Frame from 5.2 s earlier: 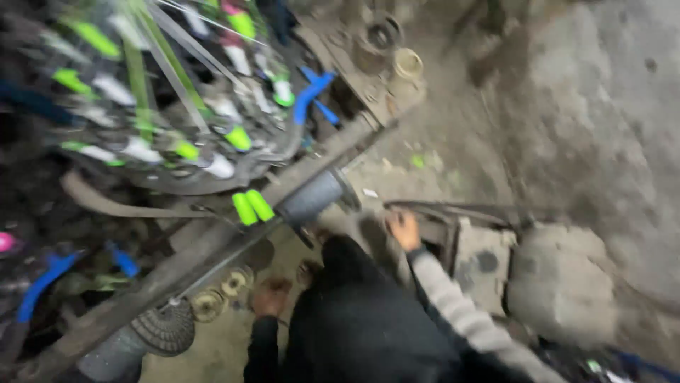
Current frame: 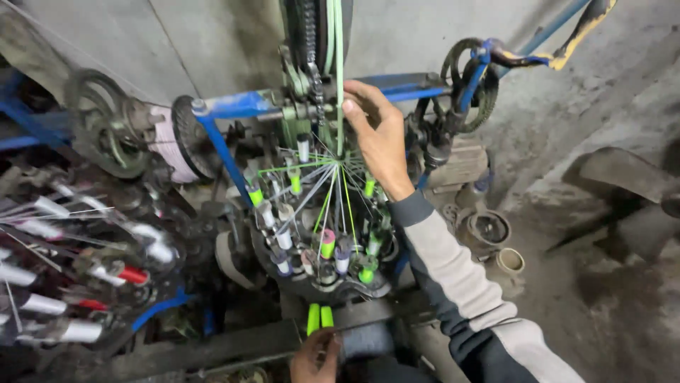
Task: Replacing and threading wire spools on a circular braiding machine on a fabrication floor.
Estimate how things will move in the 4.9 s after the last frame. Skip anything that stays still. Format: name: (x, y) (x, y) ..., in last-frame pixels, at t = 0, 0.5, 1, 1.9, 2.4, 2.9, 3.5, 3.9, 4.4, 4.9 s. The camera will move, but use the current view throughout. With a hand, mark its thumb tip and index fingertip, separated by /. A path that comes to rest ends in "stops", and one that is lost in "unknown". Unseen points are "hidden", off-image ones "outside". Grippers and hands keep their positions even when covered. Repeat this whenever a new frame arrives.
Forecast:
pale green braided cord: (340, 106) (346, 101) (347, 69) (352, 146) (341, 138) stops
right hand: (347, 106)/(345, 86) (342, 126)/(336, 124) (341, 10)/(334, 41) (349, 142)/(350, 143) (464, 150)/(454, 153) (597, 130)/(613, 112) (454, 258)/(414, 273) (460, 260)/(422, 269) (431, 238)/(412, 266) (429, 243)/(416, 266)

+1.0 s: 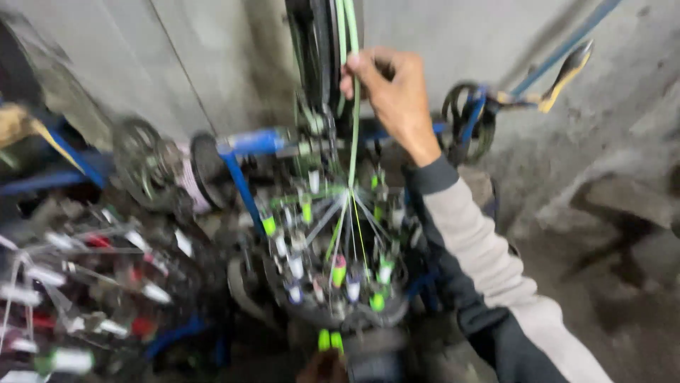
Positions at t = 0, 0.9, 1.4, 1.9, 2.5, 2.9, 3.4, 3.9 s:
pale green braided cord: (356, 106) (360, 175) (350, 167) stops
left hand: (342, 360)/(336, 351) (355, 363)/(354, 354) (353, 368)/(353, 362) (360, 361)/(360, 353) (358, 365)/(357, 359) (357, 373)/(355, 367) stops
right hand: (351, 57)/(344, 83) (358, 171)/(358, 172) (467, 177)/(458, 180) (593, 157)/(606, 140) (464, 284)/(424, 299) (471, 285)/(432, 295) (440, 263)/(422, 292) (438, 269)/(426, 292)

